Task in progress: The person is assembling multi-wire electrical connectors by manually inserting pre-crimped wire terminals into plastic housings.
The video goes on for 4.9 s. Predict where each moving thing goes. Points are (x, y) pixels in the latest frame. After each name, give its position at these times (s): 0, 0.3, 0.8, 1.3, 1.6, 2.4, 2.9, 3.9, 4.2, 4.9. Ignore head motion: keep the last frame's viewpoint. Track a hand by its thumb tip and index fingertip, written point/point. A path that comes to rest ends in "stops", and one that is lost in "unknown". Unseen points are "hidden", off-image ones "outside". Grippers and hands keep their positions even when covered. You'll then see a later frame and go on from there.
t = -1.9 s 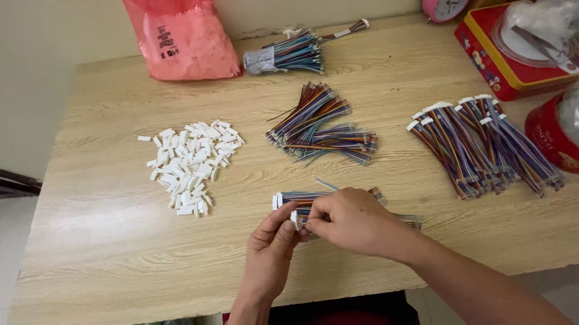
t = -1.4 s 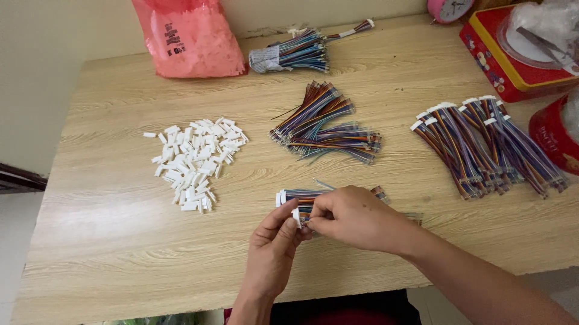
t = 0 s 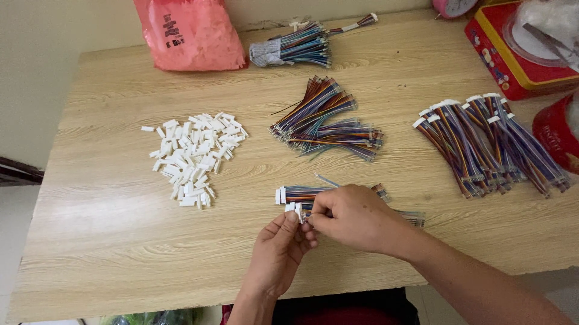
small bunch of blue, purple and white wires: (331, 182) (326, 184) (329, 183) (326, 183) (332, 181) (332, 182) (330, 184) (313, 188) hidden hidden

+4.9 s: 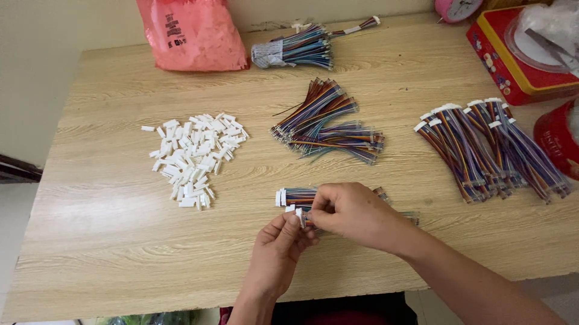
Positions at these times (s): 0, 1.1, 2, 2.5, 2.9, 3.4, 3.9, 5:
multicolored wire harness with white connector: (307, 219) (307, 215) (307, 216) (315, 235) stops
multicolored wire harness with white connector: (307, 207) (307, 207) (307, 207) (304, 212) (299, 214) (303, 218) (298, 218) (294, 239)
small bunch of blue, purple and white wires: hidden (329, 185) hidden hidden (316, 187) hidden hidden (302, 194)
left hand: (293, 218)/(305, 219) (298, 216)/(308, 215) (298, 219)/(306, 215) (293, 219)/(302, 214) (289, 220)/(296, 214) (296, 222)/(303, 220) (294, 220)/(300, 219) (299, 211)/(295, 202)
right hand: (312, 218)/(321, 218) (313, 219)/(317, 224) (309, 224)/(322, 228) (307, 222)/(317, 227) (305, 222)/(313, 220) (308, 224)/(314, 227) (305, 229)/(314, 232) (335, 195)/(328, 197)

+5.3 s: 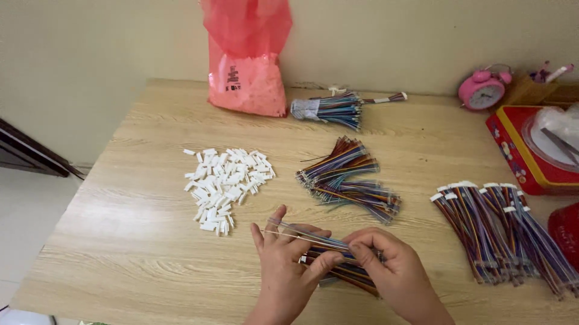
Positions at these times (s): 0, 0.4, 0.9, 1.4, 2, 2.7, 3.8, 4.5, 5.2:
multicolored wire harness with white connector: (344, 269) (344, 269) (344, 269) (344, 269) (344, 269) (344, 269) (325, 251) (326, 248) (329, 247)
small bunch of blue, purple and white wires: (318, 237) (313, 243) (309, 244) (335, 251) (327, 252) (322, 251) (325, 247) stops
left hand: (340, 257)/(327, 236) (335, 255)/(330, 249) (331, 252)/(333, 254) (294, 245)/(300, 250) (318, 255)/(322, 256) (316, 254)/(318, 254) (302, 241)/(312, 247) stops
right hand: (356, 248)/(350, 249) (352, 252)/(349, 254) (349, 252)/(348, 255) (381, 254)/(376, 257) (331, 255)/(333, 258) (328, 255)/(329, 257) (325, 249)/(334, 252) (324, 247)/(333, 248) (325, 246)/(331, 245)

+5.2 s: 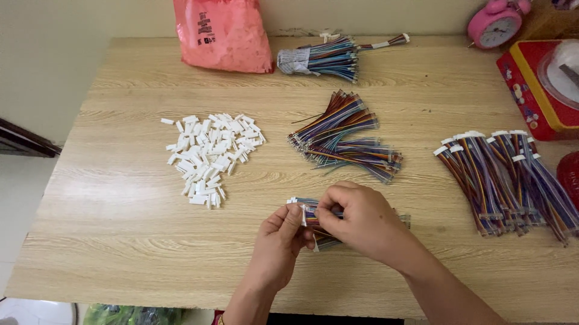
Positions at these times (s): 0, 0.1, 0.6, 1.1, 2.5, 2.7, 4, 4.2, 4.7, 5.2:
multicolored wire harness with white connector: (315, 218) (315, 219) (325, 229) (337, 232) (344, 230) (345, 233) (317, 245) stops
bunch of loose multicolored crimped wires: hidden hidden hidden hidden (341, 126) (345, 126) (299, 180) (298, 181) (299, 182) (314, 186)
left hand: (296, 207)/(309, 213) (295, 207)/(310, 214) (300, 208)/(312, 213) (305, 208)/(313, 213) (289, 225)/(289, 215) (291, 223)/(290, 213) (325, 192)/(332, 198) (319, 191)/(331, 196) (306, 186)/(312, 197) (278, 178)/(284, 186)
right hand: (317, 213)/(324, 211) (318, 211)/(326, 211) (319, 210)/(328, 211) (321, 209)/(327, 208) (367, 131)/(371, 111) (368, 133)/(369, 112) (341, 190)/(336, 188) (340, 192)/(337, 190) (342, 194)/(341, 195) (360, 202)/(357, 201)

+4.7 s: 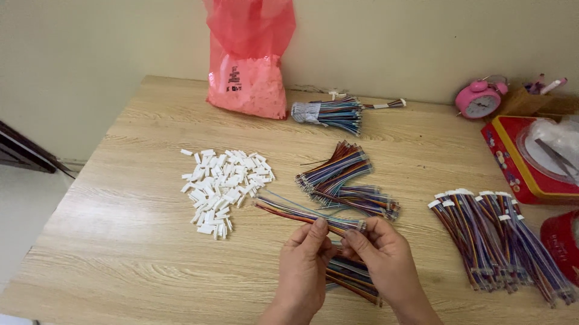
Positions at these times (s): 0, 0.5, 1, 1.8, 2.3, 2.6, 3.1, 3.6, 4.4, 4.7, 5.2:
bunch of loose multicolored crimped wires: (312, 217) (325, 222) (318, 224) (339, 244) (335, 244) (326, 233) (327, 238) (324, 238) stops
left hand: (319, 221)/(325, 232) (293, 212)/(297, 219) (303, 216)/(307, 225) (326, 235)/(326, 241) (321, 232)/(322, 242) (315, 226)/(316, 234) (309, 225)/(311, 234) (308, 226)/(313, 234) (315, 228)/(318, 235) (307, 224)/(308, 234) (315, 231)/(319, 238)
right hand: (352, 232)/(350, 233) (367, 241)/(364, 240) (365, 238)/(371, 229) (326, 225)/(329, 228) (329, 217)/(326, 218) (337, 231)/(337, 219) (336, 230)/(331, 221) (330, 240)/(328, 229) (326, 241)/(327, 242) (330, 245)/(336, 242) (324, 240)/(319, 234)

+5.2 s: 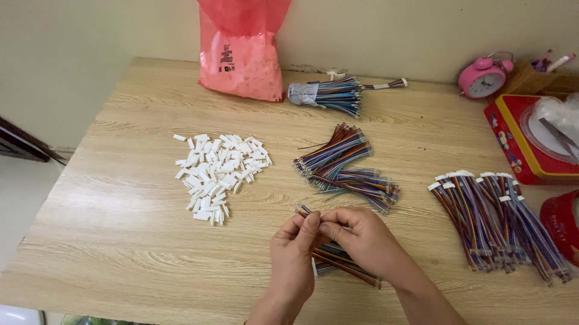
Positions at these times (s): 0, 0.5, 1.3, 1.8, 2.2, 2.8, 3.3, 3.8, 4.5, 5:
left hand: (312, 217)/(316, 224) (318, 223)/(325, 223) (309, 218)/(315, 224) (314, 220)/(322, 213) (314, 222)/(320, 217) (319, 221)/(322, 224) (314, 219)/(319, 228) (309, 217)/(318, 216) (300, 218)/(319, 221) (307, 220)/(316, 223)
right hand: (321, 226)/(316, 220) (327, 227)/(329, 227) (326, 231)/(330, 227) (327, 229)/(332, 236) (325, 233)/(325, 232) (327, 232)/(328, 228) (326, 232)/(332, 235) (320, 228)/(322, 235) stops

